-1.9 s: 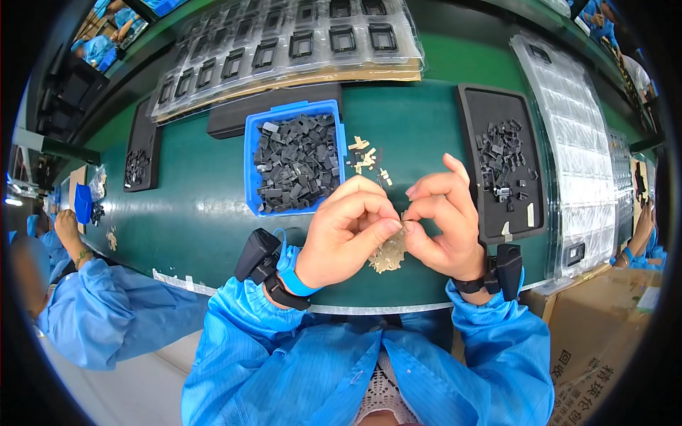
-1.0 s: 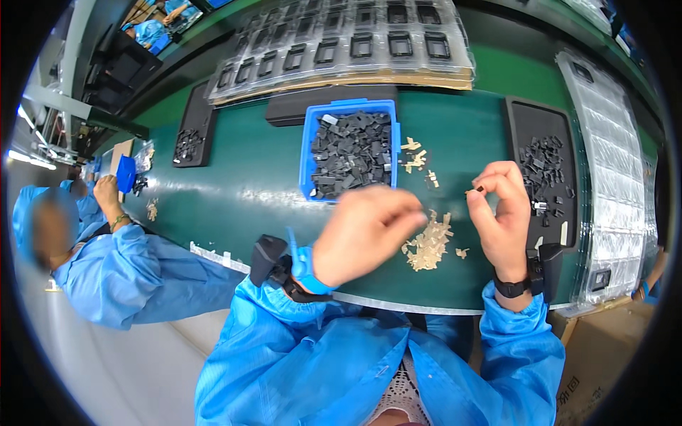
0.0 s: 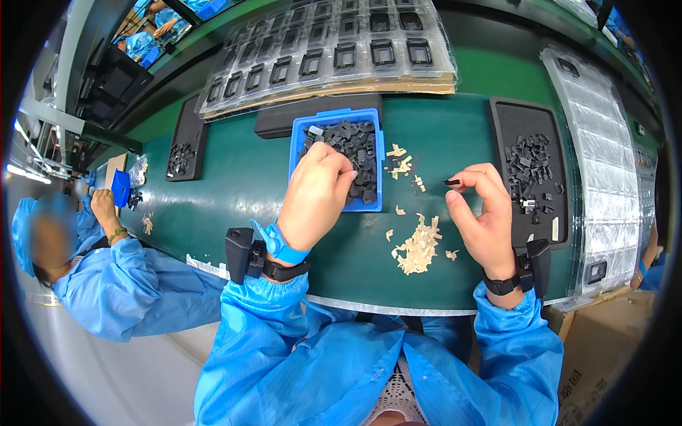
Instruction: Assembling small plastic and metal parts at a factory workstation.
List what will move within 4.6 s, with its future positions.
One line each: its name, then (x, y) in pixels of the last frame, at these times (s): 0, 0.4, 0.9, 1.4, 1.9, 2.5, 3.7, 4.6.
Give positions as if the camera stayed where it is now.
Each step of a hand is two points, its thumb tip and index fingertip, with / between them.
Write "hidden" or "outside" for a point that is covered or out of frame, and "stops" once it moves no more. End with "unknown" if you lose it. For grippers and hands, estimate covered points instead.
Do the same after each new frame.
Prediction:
small black adhesive flex strip: (452, 182) (451, 182) (436, 172) (443, 190) (429, 204) (427, 203) (421, 204) (423, 194)
left hand: (356, 179)/(348, 171) (358, 175)/(351, 167) (409, 202)/(410, 189) (401, 194)/(406, 186) (402, 205)/(405, 196) (404, 208)/(406, 199) (405, 210)/(406, 201) (402, 198)/(405, 192)
right hand: (451, 196)/(455, 183) (452, 195)/(453, 183) (420, 207)/(434, 167) (436, 197)/(444, 190) (434, 212)/(442, 207) (432, 212)/(440, 212) (425, 214)/(436, 211) (434, 206)/(439, 192)

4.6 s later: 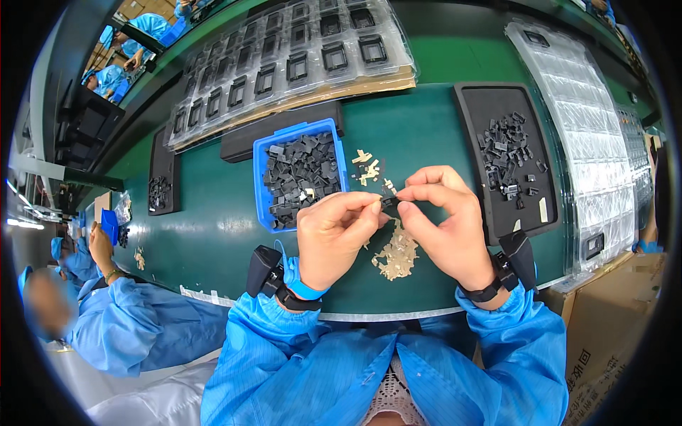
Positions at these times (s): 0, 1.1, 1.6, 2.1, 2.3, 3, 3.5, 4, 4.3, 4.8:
black and amber flex strip with beige backing: (388, 183) (388, 183) (388, 183) (388, 183) (388, 183) (388, 183) (389, 188) (388, 185) (386, 195) (386, 198)
left hand: (371, 206)/(374, 199) (370, 214)/(381, 202) (375, 212)/(386, 201) (386, 219)/(390, 202) (379, 219)/(383, 203) (354, 196)/(341, 166) (344, 186)/(332, 161) (358, 194)/(363, 187) (389, 213)/(390, 190) (377, 207)/(385, 181)
right hand: (404, 211)/(408, 194) (407, 217)/(394, 222) (395, 211)/(397, 213) (407, 202)/(400, 215) (406, 204)/(402, 209) (491, 164)/(498, 166) (400, 192)/(400, 183) (402, 186)/(406, 179) (396, 206)/(398, 195) (397, 200)/(401, 187)

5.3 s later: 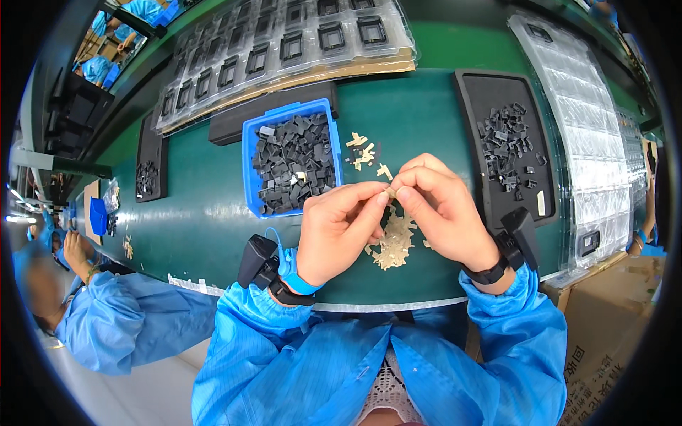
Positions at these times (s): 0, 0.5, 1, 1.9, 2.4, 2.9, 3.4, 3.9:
black and amber flex strip with beige backing: (391, 192) (385, 194) (391, 197) (390, 196) (394, 195) (387, 204) (390, 221) (408, 227)
left hand: (382, 198)/(386, 193) (380, 202)/(383, 199) (383, 208)/(387, 200) (383, 203)/(386, 200) (387, 205)/(392, 197) (374, 195)/(382, 210) (380, 208)/(390, 226) (394, 224)/(389, 211)
right hand: (396, 193)/(397, 191) (394, 201)/(398, 192) (397, 203)/(401, 197) (402, 199)/(401, 190) (406, 197)/(405, 189) (411, 219)/(409, 214) (403, 215)/(401, 202) (400, 219)/(409, 216)

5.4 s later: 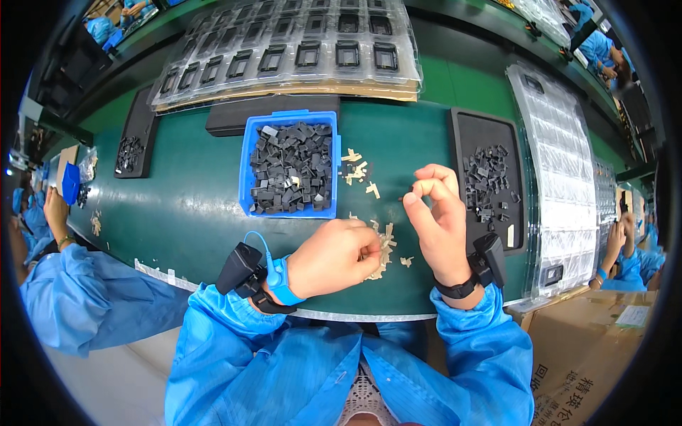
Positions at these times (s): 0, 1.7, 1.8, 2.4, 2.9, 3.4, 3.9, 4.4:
black and amber flex strip with beige backing: (405, 197) (392, 203) (395, 205) (421, 190) (396, 203) (393, 204) (391, 202) (387, 204)
small black plastic housing: hidden (384, 216) (382, 218) (390, 215) (380, 203) (382, 205) stops
left hand: (378, 253)/(372, 252) (371, 198)/(383, 209) (371, 199)/(382, 212) (375, 215)/(385, 204) (364, 208)/(372, 194) (364, 214)/(373, 200) stops
right hand: (404, 200)/(412, 199) (382, 235)/(408, 198) (382, 240)/(408, 198) (388, 225)/(417, 186) (400, 215)/(407, 209) (397, 214)/(405, 210) stops

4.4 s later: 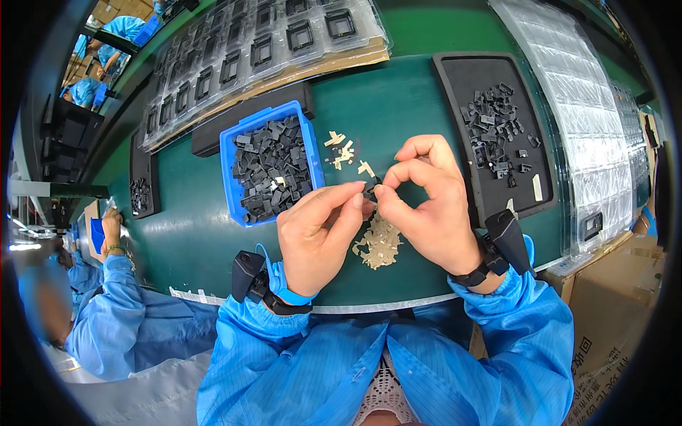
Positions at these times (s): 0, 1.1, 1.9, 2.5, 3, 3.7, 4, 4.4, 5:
small black plastic housing: (370, 192) (373, 194) (370, 194) (367, 190) (369, 186) (374, 201) (381, 203) hidden hidden
left hand: (355, 199)/(360, 183) (360, 200)/(367, 188) (356, 198)/(367, 186) (350, 195)/(364, 182) (358, 204)/(368, 185) (370, 211)/(363, 179) (372, 212)/(355, 170) (394, 223)/(387, 211) (392, 228)/(386, 222)
right hand: (383, 194)/(392, 187) (381, 194)/(383, 180) (381, 198)/(381, 197) (382, 197)/(376, 200) (372, 197)/(379, 193) (383, 193)/(384, 200) (382, 192)/(387, 197) (483, 141)/(493, 137) (372, 173)/(371, 161)

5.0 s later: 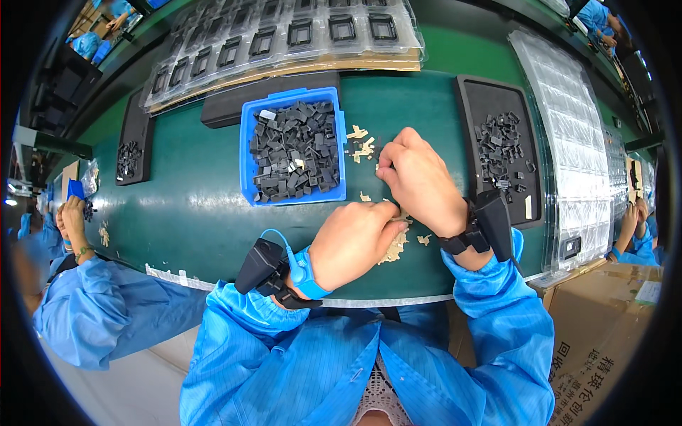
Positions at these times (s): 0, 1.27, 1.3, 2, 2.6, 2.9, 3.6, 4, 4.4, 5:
T-shaped amber flex strip with beige backing: (378, 169) (399, 193) (398, 191) (399, 200) (402, 203) (404, 209) (425, 220) (424, 224) (423, 222) (414, 175)
left hand: (399, 227)/(392, 221) (389, 200)/(386, 198) (390, 200)/(386, 199) (388, 211)/(387, 208) (386, 195)/(386, 213) (388, 198)/(393, 217) (405, 222)/(403, 208) (409, 236)/(410, 221) (409, 233)/(404, 223) (389, 236)/(385, 230)
right hand: (385, 173)/(386, 161) (408, 190)/(399, 160) (408, 189)/(401, 161) (405, 209)/(404, 203) (413, 214)/(411, 207) (413, 207)/(418, 192) (412, 218)/(423, 210) (410, 226)/(422, 216) (412, 227)/(426, 216) (417, 176)/(426, 175)

